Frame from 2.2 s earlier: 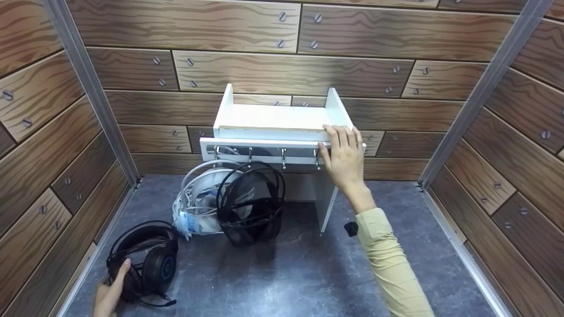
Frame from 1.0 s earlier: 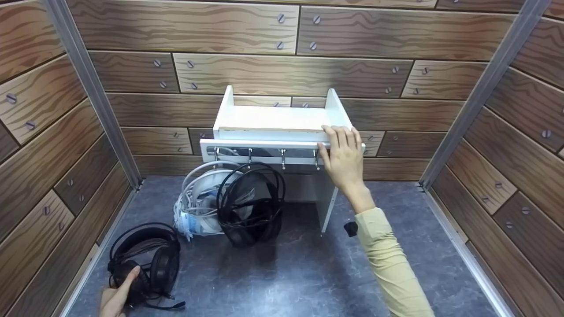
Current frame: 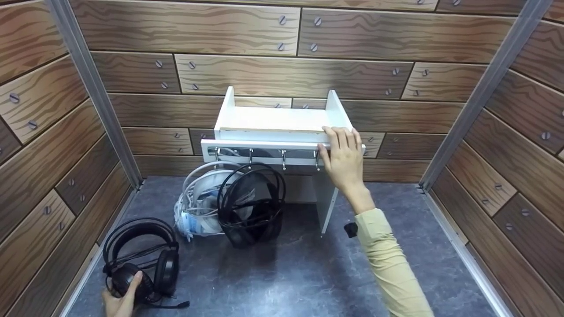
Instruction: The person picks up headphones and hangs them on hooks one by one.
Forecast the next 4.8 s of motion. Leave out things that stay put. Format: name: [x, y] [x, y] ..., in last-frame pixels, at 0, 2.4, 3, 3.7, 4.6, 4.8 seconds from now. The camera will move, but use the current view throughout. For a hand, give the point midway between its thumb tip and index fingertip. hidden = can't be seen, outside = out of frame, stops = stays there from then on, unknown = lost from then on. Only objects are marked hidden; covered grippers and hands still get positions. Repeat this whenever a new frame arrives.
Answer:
black headset with microphone: [143, 262] hidden [177, 238] [208, 234] [245, 232] [250, 232]

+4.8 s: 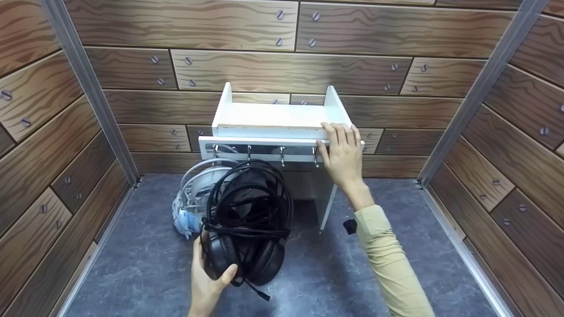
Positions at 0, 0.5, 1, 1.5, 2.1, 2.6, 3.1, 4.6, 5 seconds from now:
black headset with microphone: [248, 229] [261, 223] [272, 219] [277, 217] [281, 217] [284, 216] stops
left hand: [232, 247] [246, 239] [256, 233] [262, 231] [273, 235] [282, 238] [282, 238] [272, 234] [250, 238]

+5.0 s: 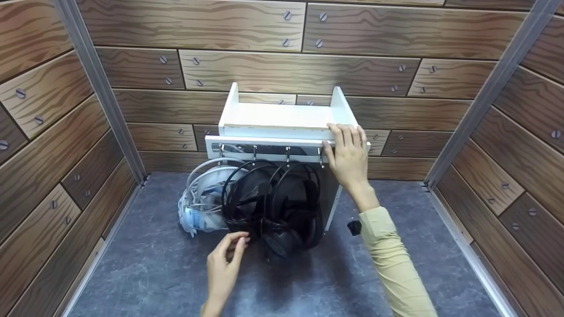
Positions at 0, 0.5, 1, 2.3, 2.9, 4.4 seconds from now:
left hand: [255, 238] [217, 240] [195, 236] [181, 209] [189, 213] [203, 219]

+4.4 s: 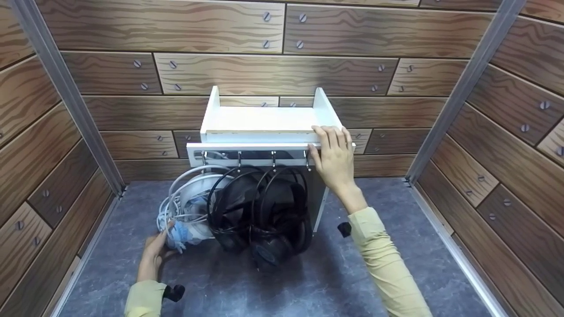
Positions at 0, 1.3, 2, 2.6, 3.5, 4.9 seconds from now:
light blue headset: [179, 227] [170, 236] [163, 242] [155, 247] [134, 253] [133, 252]
left hand: [188, 228] [176, 245] [166, 255] [160, 263] [139, 276] [135, 281]

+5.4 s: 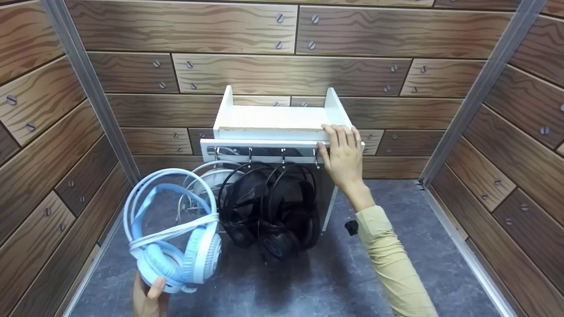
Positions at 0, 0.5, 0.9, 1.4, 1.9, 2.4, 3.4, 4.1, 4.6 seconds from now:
light blue headset: [174, 233] [193, 228] [215, 222] [239, 217] [261, 207] [297, 208] [340, 213] [344, 217] [345, 217]
left hand: [172, 261] [184, 253] [201, 245] [223, 239] [245, 230] [280, 231] [331, 228] [343, 240] [344, 239]

